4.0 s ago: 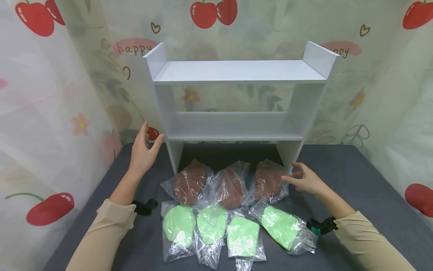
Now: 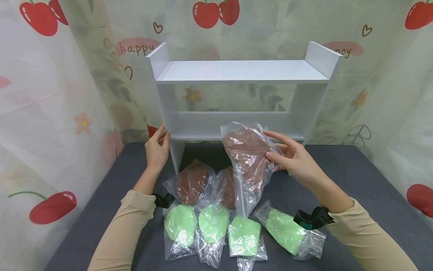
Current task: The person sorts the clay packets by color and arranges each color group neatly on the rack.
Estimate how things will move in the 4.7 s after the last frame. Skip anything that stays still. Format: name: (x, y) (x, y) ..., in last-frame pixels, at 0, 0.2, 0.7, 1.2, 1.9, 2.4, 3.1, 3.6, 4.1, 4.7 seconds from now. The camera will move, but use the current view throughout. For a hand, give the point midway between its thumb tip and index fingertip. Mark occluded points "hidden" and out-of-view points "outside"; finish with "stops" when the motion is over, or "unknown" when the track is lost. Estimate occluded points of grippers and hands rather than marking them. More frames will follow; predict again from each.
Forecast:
brown clay packet: (248, 157) (245, 150) (239, 135) (226, 104) (206, 71) (193, 71) (182, 71) stops
right hand: (263, 143) (261, 140) (259, 128) (249, 99) (228, 71) (211, 68) (197, 67) (195, 66) (203, 68) (215, 100)

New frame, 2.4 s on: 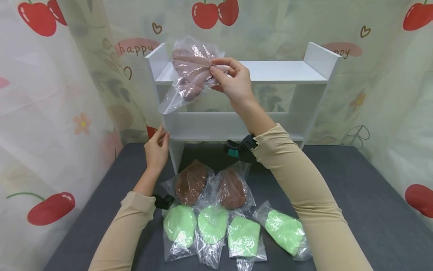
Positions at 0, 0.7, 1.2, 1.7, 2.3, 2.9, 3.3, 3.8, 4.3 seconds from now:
brown clay packet: (192, 72) (181, 72) stops
right hand: (210, 69) (196, 67) (195, 66) (202, 68) (214, 101) (233, 139) (240, 159) (246, 172) (243, 180)

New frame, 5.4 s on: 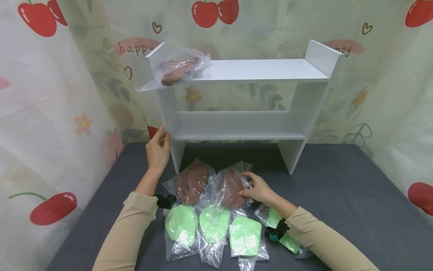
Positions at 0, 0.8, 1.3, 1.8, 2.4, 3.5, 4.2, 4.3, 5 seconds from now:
brown clay packet: (231, 187) (234, 181) (235, 177) (236, 175) (239, 170) (251, 135) (245, 99) (244, 95) (250, 69)
right hand: (240, 181) (244, 172) (246, 168) (248, 165) (253, 161) (268, 128) (266, 93) (266, 88) (268, 63)

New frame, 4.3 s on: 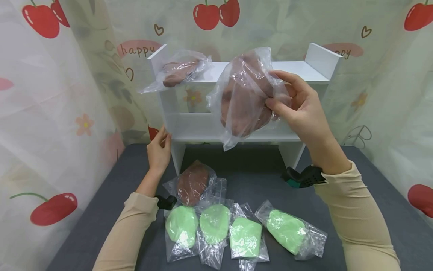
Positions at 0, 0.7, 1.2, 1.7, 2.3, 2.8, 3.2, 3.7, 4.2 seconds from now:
brown clay packet: (246, 96) (251, 71) (240, 65) (236, 68) stops
right hand: (267, 90) (269, 65) (254, 57) (251, 61) (248, 60) (263, 60) (263, 85) (252, 130) (242, 150)

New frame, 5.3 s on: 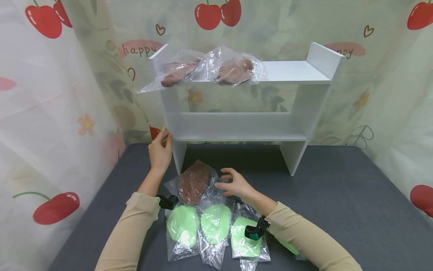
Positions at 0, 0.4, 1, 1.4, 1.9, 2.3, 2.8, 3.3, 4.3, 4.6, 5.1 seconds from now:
brown clay packet: (194, 184) (194, 184) (194, 184) (193, 186) (193, 188) (198, 186) (203, 186) (206, 185) (220, 175) (225, 168) (231, 160)
right hand: (218, 175) (215, 176) (211, 178) (207, 180) (206, 182) (211, 181) (217, 178) (221, 173) (234, 164) (238, 161) (244, 155)

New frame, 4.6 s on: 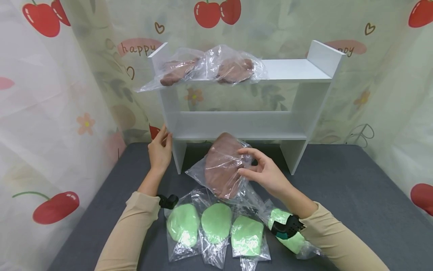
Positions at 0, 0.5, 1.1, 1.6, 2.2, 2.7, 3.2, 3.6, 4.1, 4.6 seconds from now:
brown clay packet: (225, 167) (231, 160) (239, 143) (253, 119) (278, 80) (284, 57) (280, 50) (281, 58) (285, 64) (285, 64)
right hand: (238, 160) (244, 154) (257, 139) (273, 118) (301, 79) (302, 54) (298, 45) (296, 50) (297, 60) (308, 59)

